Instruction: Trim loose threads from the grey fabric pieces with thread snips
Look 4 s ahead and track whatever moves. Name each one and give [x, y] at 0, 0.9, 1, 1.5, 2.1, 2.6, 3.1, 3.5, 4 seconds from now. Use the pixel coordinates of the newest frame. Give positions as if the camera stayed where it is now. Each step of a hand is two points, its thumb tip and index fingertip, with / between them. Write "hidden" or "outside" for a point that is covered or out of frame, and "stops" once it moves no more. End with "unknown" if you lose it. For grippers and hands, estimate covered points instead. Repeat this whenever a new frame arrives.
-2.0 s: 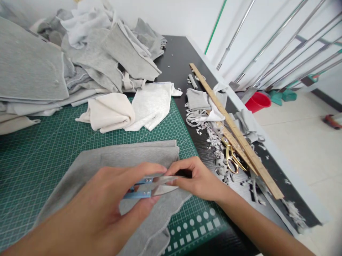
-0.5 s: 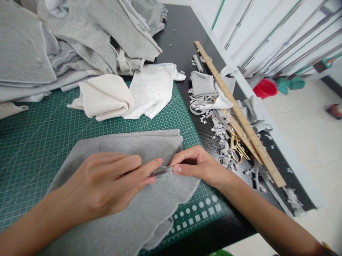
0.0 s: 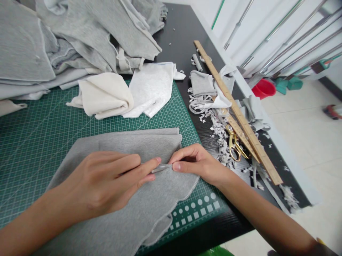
blue-handled thread snips: [157, 169] [148, 171] [148, 171] [155, 170] stops

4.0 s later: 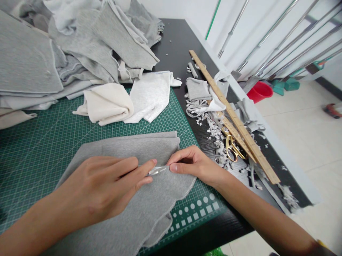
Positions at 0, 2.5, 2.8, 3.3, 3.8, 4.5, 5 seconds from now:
blue-handled thread snips: [154, 171] [153, 172] [153, 171] [160, 169] [226, 147] [220, 142] [216, 138]
folded grey fabric piece: [133, 191] [131, 194] [131, 194] [130, 200] [135, 198] [142, 196] [139, 199]
left hand: [142, 180]/[156, 165] [143, 181]/[156, 167] [142, 181]/[156, 166] [150, 177]/[166, 160] [225, 152]/[214, 145] [218, 140]/[214, 136] [216, 141]/[215, 132]

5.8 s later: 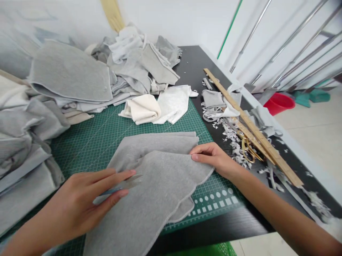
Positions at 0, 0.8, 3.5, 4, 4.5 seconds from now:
blue-handled thread snips: [122, 185] [131, 184] hidden hidden [133, 183]

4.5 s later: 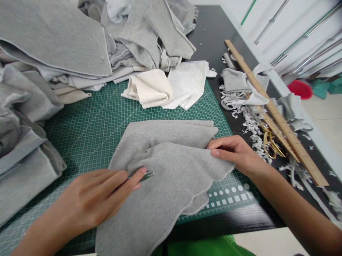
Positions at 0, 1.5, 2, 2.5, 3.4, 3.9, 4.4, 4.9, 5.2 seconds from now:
blue-handled thread snips: [144, 176] [143, 176] [184, 162] [246, 141] [274, 125] [145, 136] [111, 167] [76, 170] [94, 208]
folded grey fabric piece: [164, 173] [162, 173] [164, 177] [206, 190] [225, 165] [199, 170] [147, 229] hidden outside
right hand: [209, 153]/[208, 154] [209, 153]/[208, 154] [209, 153]/[208, 154] [210, 159]/[205, 157] [209, 160]/[202, 159] [211, 156]/[206, 159] [218, 157]/[211, 150] [197, 241]/[185, 214] [162, 195]/[166, 160]

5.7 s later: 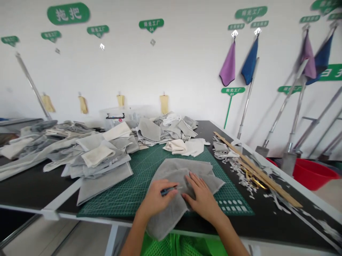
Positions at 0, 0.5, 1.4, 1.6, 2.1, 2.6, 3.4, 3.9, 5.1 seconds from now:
blue-handled thread snips: [169, 191] [171, 189] [174, 189] [173, 189] [173, 190] [172, 190] [173, 187] [174, 188] [176, 185]

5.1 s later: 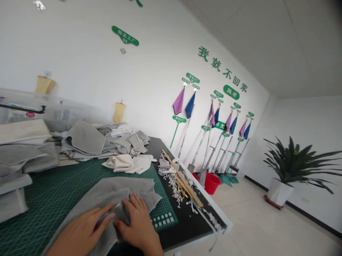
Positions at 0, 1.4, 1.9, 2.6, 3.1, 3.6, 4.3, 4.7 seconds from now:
blue-handled thread snips: [110, 212] hidden [102, 218] [102, 213] [108, 191] [95, 186] [91, 188] [74, 194]
folded grey fabric piece: [113, 206] [113, 206] [113, 206] [113, 206] [116, 209] [109, 214] [106, 215] [106, 215]

